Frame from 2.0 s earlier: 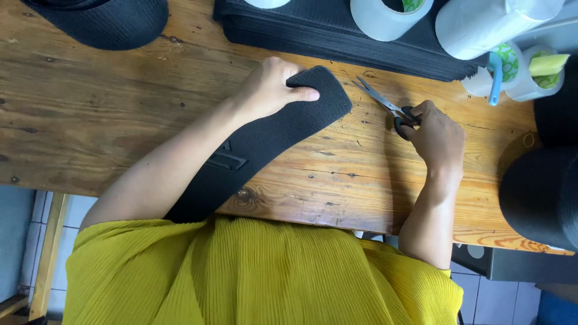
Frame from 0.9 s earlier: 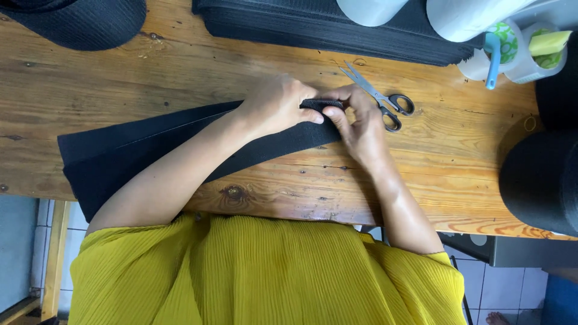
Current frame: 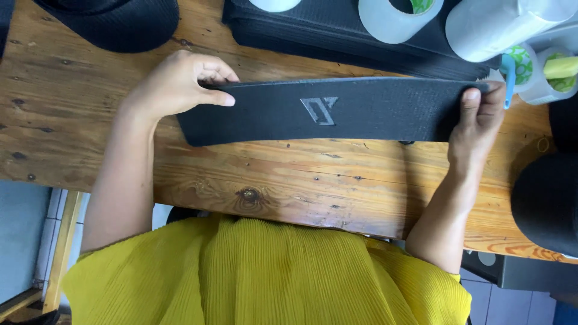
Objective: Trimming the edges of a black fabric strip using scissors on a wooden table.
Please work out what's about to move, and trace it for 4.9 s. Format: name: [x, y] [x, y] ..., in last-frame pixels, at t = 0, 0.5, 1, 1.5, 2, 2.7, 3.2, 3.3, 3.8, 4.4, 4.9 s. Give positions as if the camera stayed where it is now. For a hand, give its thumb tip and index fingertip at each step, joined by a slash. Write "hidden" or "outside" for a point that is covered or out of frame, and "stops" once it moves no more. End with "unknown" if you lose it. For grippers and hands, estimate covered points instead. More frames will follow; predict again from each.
black fabric strips with logo: [320, 111] [348, 96] [342, 107] [319, 98] [305, 97] [304, 97] [316, 104] [319, 107] [347, 127] [353, 103] [274, 99]
left hand: [232, 105]/[236, 83] [231, 78]/[227, 62] [221, 77]/[215, 74] [200, 52]/[187, 59] [189, 47]/[187, 47] [187, 43]/[171, 54] [192, 36]/[180, 43] [194, 39]/[184, 41] [277, 75]/[288, 30] [283, 95]/[280, 79] [232, 72]/[237, 69]
right hand: [477, 90]/[474, 95] [499, 106]/[498, 109] [471, 128]/[478, 129] [452, 130]/[457, 128] [442, 129]/[452, 131] [441, 126]/[447, 130] [427, 138]/[435, 127] [426, 134]/[439, 116] [345, 100]/[376, 101] [485, 102]/[521, 71] [375, 155]/[377, 142]

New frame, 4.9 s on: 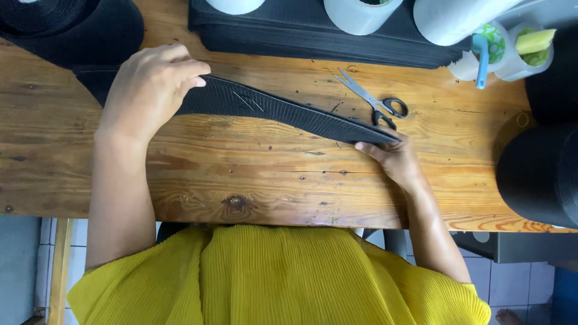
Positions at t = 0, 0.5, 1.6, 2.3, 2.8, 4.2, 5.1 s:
black fabric strips with logo: [248, 101] [251, 94] [293, 96] [299, 94] [299, 95] [301, 101] [244, 122]
left hand: [200, 78]/[205, 75] [203, 76]/[203, 73] [154, 89]/[147, 79] [159, 84]/[153, 84] [157, 84]/[155, 84] [169, 92]/[163, 90] [106, 118]/[104, 115]
right hand: [357, 146]/[358, 132] [361, 116]/[365, 115] [398, 111]/[399, 115] [406, 108]/[405, 103] [406, 109]/[405, 106] [409, 110]/[409, 103] [357, 128]/[354, 119]

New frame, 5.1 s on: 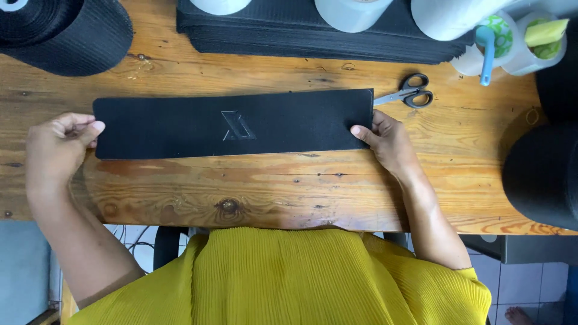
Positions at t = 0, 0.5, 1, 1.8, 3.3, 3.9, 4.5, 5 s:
black fabric strips with logo: [237, 125] [229, 125] [255, 120] [307, 102] [306, 102] [306, 99] [260, 115] [219, 136]
left hand: [99, 123]/[97, 120] [89, 119]/[84, 118] [102, 113]/[99, 113] [173, 96]/[167, 89] [171, 97]/[166, 93] [168, 100]/[159, 95] [124, 111]/[114, 104] [86, 129]/[79, 124]
right hand: [353, 129]/[350, 120] [359, 129]/[354, 136] [392, 121]/[397, 134] [429, 109]/[438, 119] [429, 106]/[437, 119] [432, 104]/[439, 117] [388, 120]/[399, 133] [344, 138]/[357, 149]

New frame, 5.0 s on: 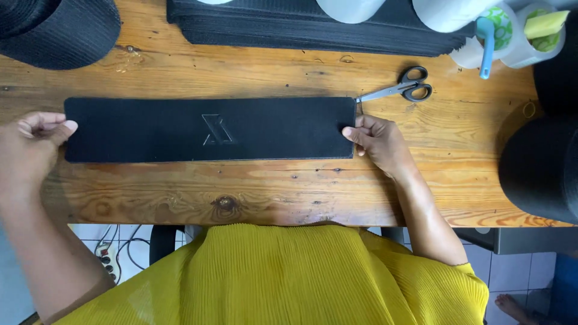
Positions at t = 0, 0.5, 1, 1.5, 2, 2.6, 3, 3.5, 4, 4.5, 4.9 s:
black fabric strips with logo: [215, 129] [215, 128] [216, 128] [218, 127] [218, 126] [213, 126] [199, 134] [196, 128] stops
left hand: [74, 123]/[66, 118] [72, 120]/[65, 116] [72, 121]/[65, 117] [74, 122]/[66, 118] [73, 122]/[67, 118] [193, 79]/[186, 61] [333, 107]/[321, 98] [328, 96]/[312, 96] [326, 93]/[308, 100] [326, 98]/[311, 102] [326, 106]/[299, 104]
right hand: [344, 130]/[357, 142] [343, 130]/[359, 140] [344, 129]/[364, 140] [346, 127]/[363, 137] [347, 126]/[356, 135] [342, 127]/[355, 137] [333, 125]/[334, 126] [326, 139]/[327, 138] [321, 136]/[323, 136] [335, 137]/[334, 141] [409, 99]/[408, 84]

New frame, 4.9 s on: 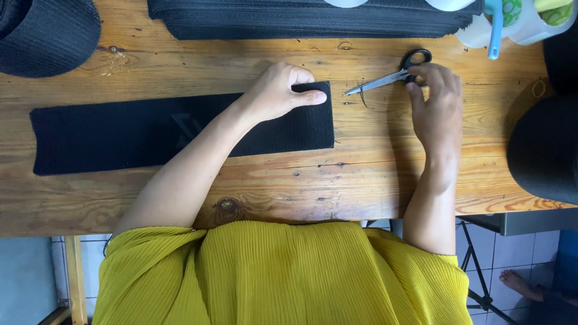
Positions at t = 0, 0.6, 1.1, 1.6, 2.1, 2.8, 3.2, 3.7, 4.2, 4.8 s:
left hand: [325, 98]/[296, 98] [324, 91]/[307, 98] [319, 90]/[309, 69] [319, 95]/[312, 84] [320, 93]/[284, 90] [290, 73]/[292, 84] [302, 81]/[295, 87] [327, 99]/[317, 101] [327, 102]/[315, 100] [329, 102]/[311, 111]
right hand: [412, 86]/[410, 70] [336, 121]/[337, 113] [326, 119]/[336, 123] [327, 127]/[331, 134] [340, 119]/[334, 129] [338, 124]/[330, 128] [340, 123]/[333, 125] [345, 114]/[340, 116] [327, 143]/[332, 150] [325, 144]/[332, 150]

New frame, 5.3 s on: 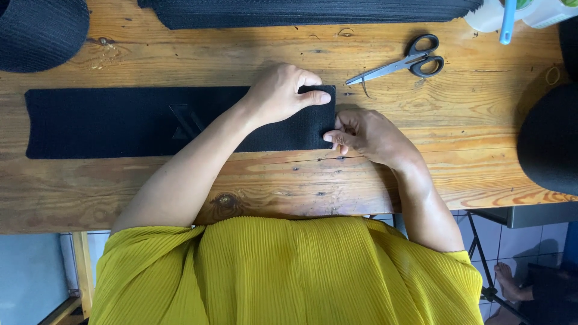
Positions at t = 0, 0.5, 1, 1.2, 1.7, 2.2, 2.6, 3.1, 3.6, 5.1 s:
black-handled scissors: [404, 63] [404, 63] [404, 63] [404, 63] [404, 63] [404, 63] [401, 64] [390, 59] [397, 75] [350, 106]
left hand: [329, 93]/[313, 101] [330, 95]/[312, 104] [332, 100]/[316, 98] [330, 97]/[306, 104] [331, 93]/[309, 103] [328, 95]/[310, 103] [332, 99]/[294, 95] [327, 100]/[308, 103] [322, 96]/[299, 107] [328, 103]/[303, 111]
right hand: [324, 137]/[332, 144] [380, 85]/[381, 81] [346, 134]/[342, 129] [328, 128]/[335, 132] [327, 126]/[334, 137] [351, 109]/[349, 110] [427, 73]/[423, 56] [424, 82]/[415, 55] [401, 105]/[406, 98] [352, 139]/[369, 120]

